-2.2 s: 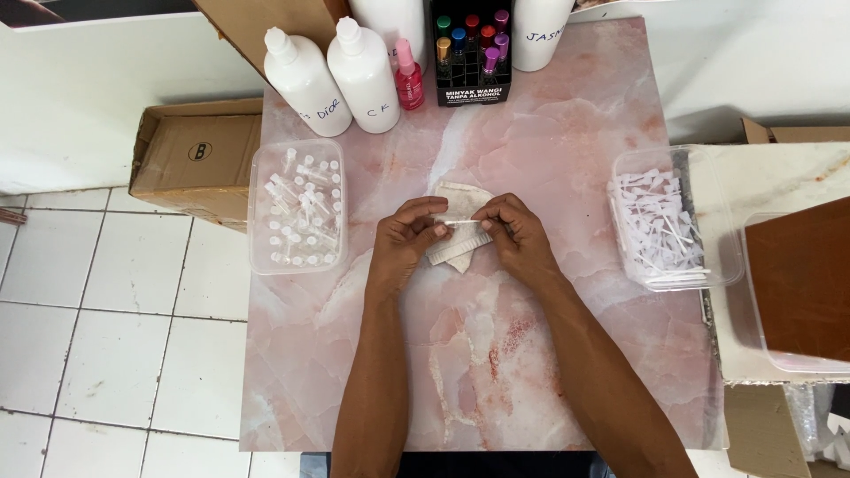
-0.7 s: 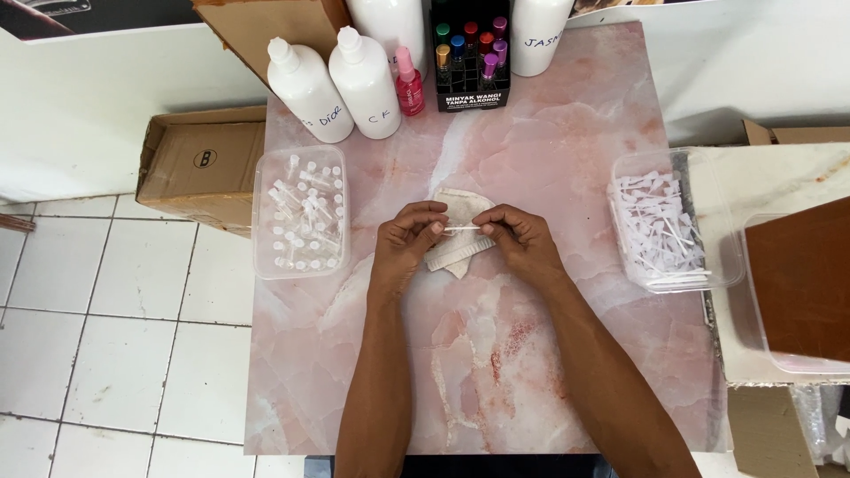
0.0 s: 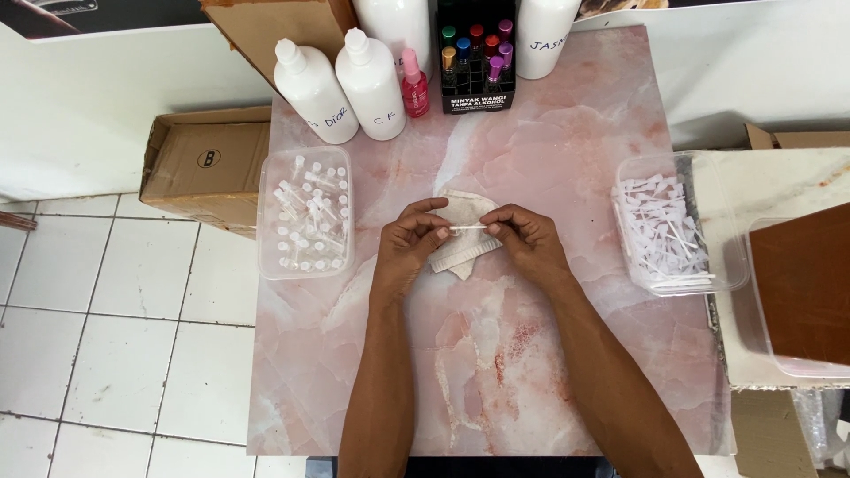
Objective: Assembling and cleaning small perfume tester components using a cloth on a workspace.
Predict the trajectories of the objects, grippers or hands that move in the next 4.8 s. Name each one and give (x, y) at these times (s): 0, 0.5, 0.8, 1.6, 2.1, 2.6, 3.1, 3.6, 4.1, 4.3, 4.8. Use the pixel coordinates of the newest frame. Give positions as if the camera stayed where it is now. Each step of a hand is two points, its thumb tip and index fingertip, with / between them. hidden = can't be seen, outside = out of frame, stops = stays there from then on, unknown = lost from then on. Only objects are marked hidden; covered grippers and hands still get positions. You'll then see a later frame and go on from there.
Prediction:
white cotton swab: (471, 227) (482, 212) (488, 210) (513, 211) (511, 213) (510, 224) (518, 236) (548, 226) stops
small clear tester vial: (442, 230) (419, 208) (431, 213) (420, 221) (428, 224) (432, 230) hidden hidden hidden hidden hidden
left hand: (450, 230)/(450, 222) (422, 212)/(414, 198) (434, 218)/(421, 212) (433, 227)/(422, 212) (441, 233)/(430, 217) (451, 236)/(430, 215) (436, 252)/(438, 239) (660, 240)/(664, 235) (643, 241)/(644, 233) (645, 242)/(647, 231) (585, 197)/(592, 194)
right hand: (491, 224)/(482, 222) (497, 218)/(497, 210) (505, 217)/(504, 213) (527, 219)/(524, 216) (522, 224)/(520, 221) (526, 237)/(524, 234) (529, 249)/(525, 247) (662, 239)/(661, 234) (644, 237)/(634, 228) (668, 242)/(663, 214) (628, 196)/(641, 190)

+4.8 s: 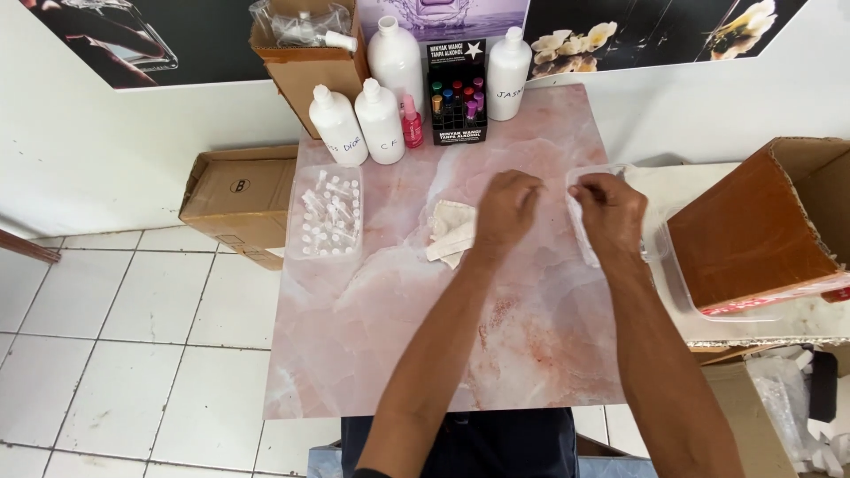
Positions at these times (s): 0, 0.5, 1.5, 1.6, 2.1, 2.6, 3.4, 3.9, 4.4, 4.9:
small clear tester vial: hidden (431, 232) (443, 217) (443, 217) (449, 214) (447, 212) (433, 201) (444, 197) (445, 202) (443, 209)
white tester cap with dipstick: (574, 190) (454, 207) (472, 198) (471, 198) (459, 198) (455, 199) (433, 197) (456, 200) stops
left hand: (538, 189)/(543, 186) (439, 234)/(415, 214) (447, 218)/(441, 204) (448, 218)/(442, 205) (454, 217)/(447, 203) (454, 216)/(446, 199) (442, 203)/(439, 190) (438, 199)/(438, 186) (432, 202)/(435, 195) (434, 211)/(438, 205)
right hand: (570, 188)/(579, 183) (460, 204)/(456, 198) (473, 201)/(471, 191) (468, 199)/(482, 182) (457, 197)/(461, 192) (454, 198)/(455, 194) (449, 208)/(448, 190) (456, 203)/(453, 188) (455, 206)/(454, 188) (453, 211)/(451, 193)

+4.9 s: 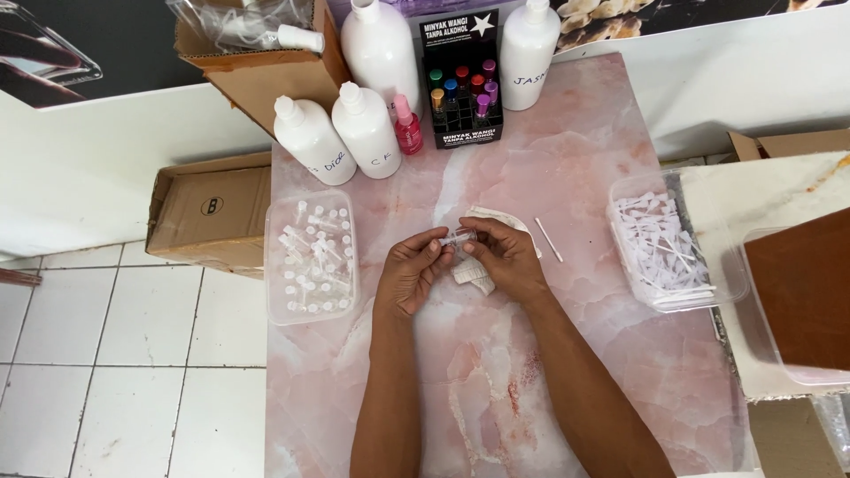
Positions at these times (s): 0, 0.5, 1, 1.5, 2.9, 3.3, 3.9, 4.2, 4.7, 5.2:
white cloth: (489, 235) (489, 235) (489, 235) (489, 235) (485, 246) (489, 249) (483, 252) (480, 251) (482, 252) (487, 241)
small clear tester vial: (452, 240) (453, 253) (455, 254) (456, 254) (444, 230) (449, 227) (455, 233) (451, 236) (452, 233) (437, 217)
white tester cap with dipstick: (466, 236) (467, 246) (470, 247) (468, 248) (436, 217) (453, 216) hidden hidden hidden (441, 205)
left hand: (440, 243)/(444, 231) (445, 255)/(453, 244) (448, 257)/(452, 249) (448, 256)/(451, 250) (438, 222)/(441, 213) (460, 234)/(452, 215) (467, 239)/(462, 221) (463, 241)/(458, 221) (466, 240)/(454, 228) (438, 226)/(427, 216)
right hand: (464, 245)/(461, 223) (466, 255)/(459, 234) (464, 255)/(459, 238) (464, 255)/(459, 239) (499, 237)/(514, 223) (490, 220)/(482, 225) (468, 230)/(464, 216) (469, 230)/(469, 216) (480, 221)/(485, 205) (500, 215)/(497, 216)

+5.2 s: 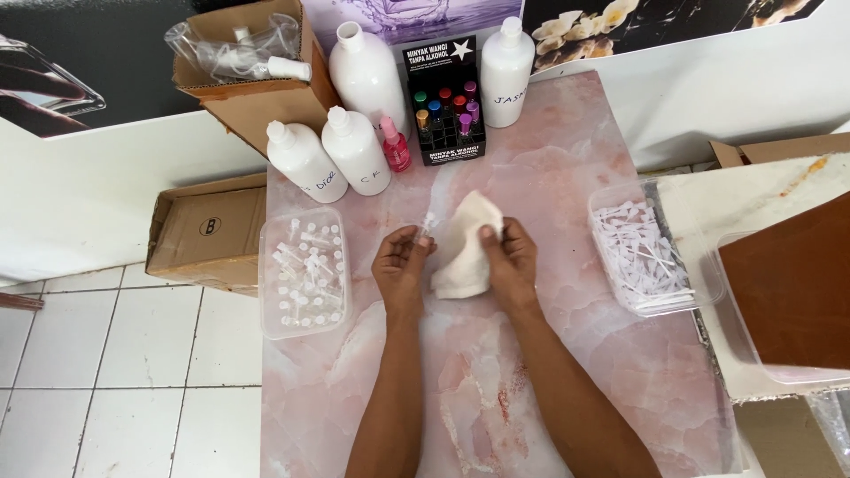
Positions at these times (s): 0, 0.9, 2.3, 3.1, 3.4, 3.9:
white cloth: (465, 250) (485, 278) (463, 322) (468, 323) stops
small clear tester vial: (425, 230) (440, 273) (443, 298) (448, 301) (443, 304) (447, 296)
white tester cap with dipstick: (429, 218) (456, 266) hidden hidden hidden (463, 292)
left hand: (427, 239)/(415, 229) (442, 279)/(436, 264) (448, 301)/(440, 283) (451, 307)/(444, 290) (446, 310)/(440, 295) (445, 306)/(437, 291)
right hand: (486, 226)/(484, 227) (491, 250)/(489, 246) (462, 293)/(457, 286) (467, 298)/(460, 284) (454, 323)/(455, 297) (482, 290)/(470, 287)

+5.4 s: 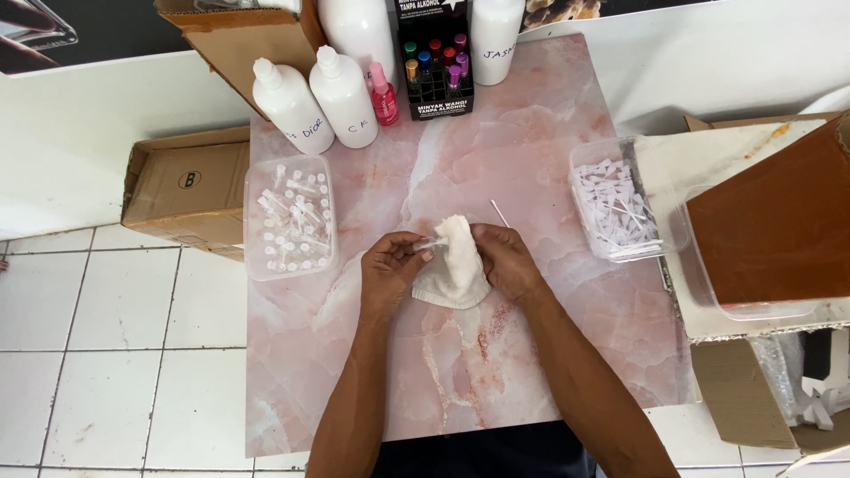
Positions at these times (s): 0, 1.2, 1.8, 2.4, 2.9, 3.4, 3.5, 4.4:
white cloth: (454, 268) (443, 247) (447, 232) (445, 245) (439, 242) (446, 234) stops
small clear tester vial: (426, 246) (423, 222) (407, 205) (431, 212) (418, 203) (434, 212) (431, 211) (436, 218)
white tester cap with dipstick: (441, 240) hidden (407, 200) hidden hidden hidden hidden hidden
left hand: (432, 253)/(419, 236) (430, 227)/(421, 210) (412, 208)/(409, 187) (437, 216)/(424, 193) (415, 205)/(416, 192) (435, 211)/(435, 203) (434, 213)/(437, 200) (445, 223)/(441, 208)
right hand: (474, 231)/(462, 235) (451, 223)/(444, 215) (466, 204)/(457, 197) (447, 217)/(440, 206) (442, 209)/(442, 213) (447, 206)/(441, 197) (442, 216)/(439, 200) (452, 210)/(445, 206)

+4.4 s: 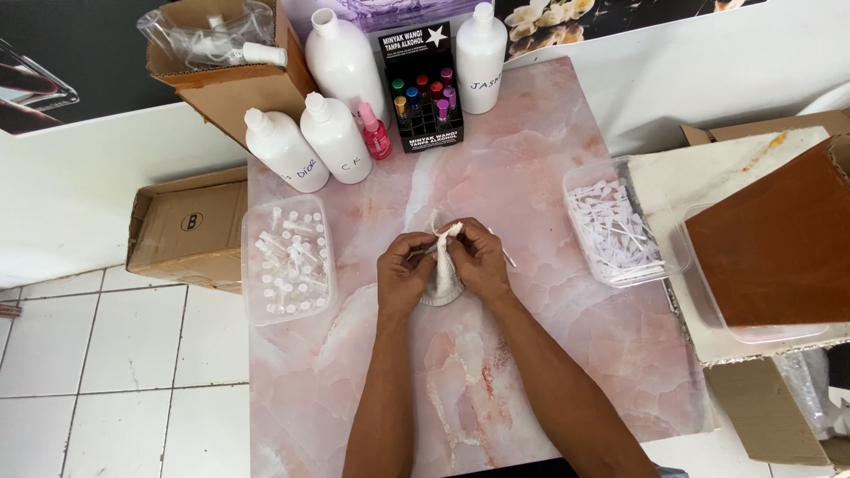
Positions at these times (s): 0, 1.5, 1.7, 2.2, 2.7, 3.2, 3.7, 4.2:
white cloth: (442, 268) (434, 271) (444, 254) (448, 256) (450, 254) (433, 242) (440, 235) (427, 228)
small clear tester vial: (430, 247) (390, 233) (388, 231) (434, 240) (433, 240) (430, 238) (423, 233) (428, 244)
white tester cap with dipstick: hidden (380, 227) (381, 224) hidden hidden hidden (418, 224) (426, 237)
left hand: (440, 251)/(435, 237) (396, 232)/(394, 220) (391, 230)/(393, 216) (437, 245)/(429, 225) (441, 250)/(426, 232) (436, 246)/(422, 227) (430, 243)/(420, 223) (426, 253)/(421, 233)
right hand: (446, 239)/(438, 235) (441, 240)/(431, 243) (464, 227)/(456, 225) (439, 233)/(440, 223) (440, 231)/(461, 224) (431, 239)/(427, 231) (443, 235)/(440, 227) (427, 252)/(427, 235)

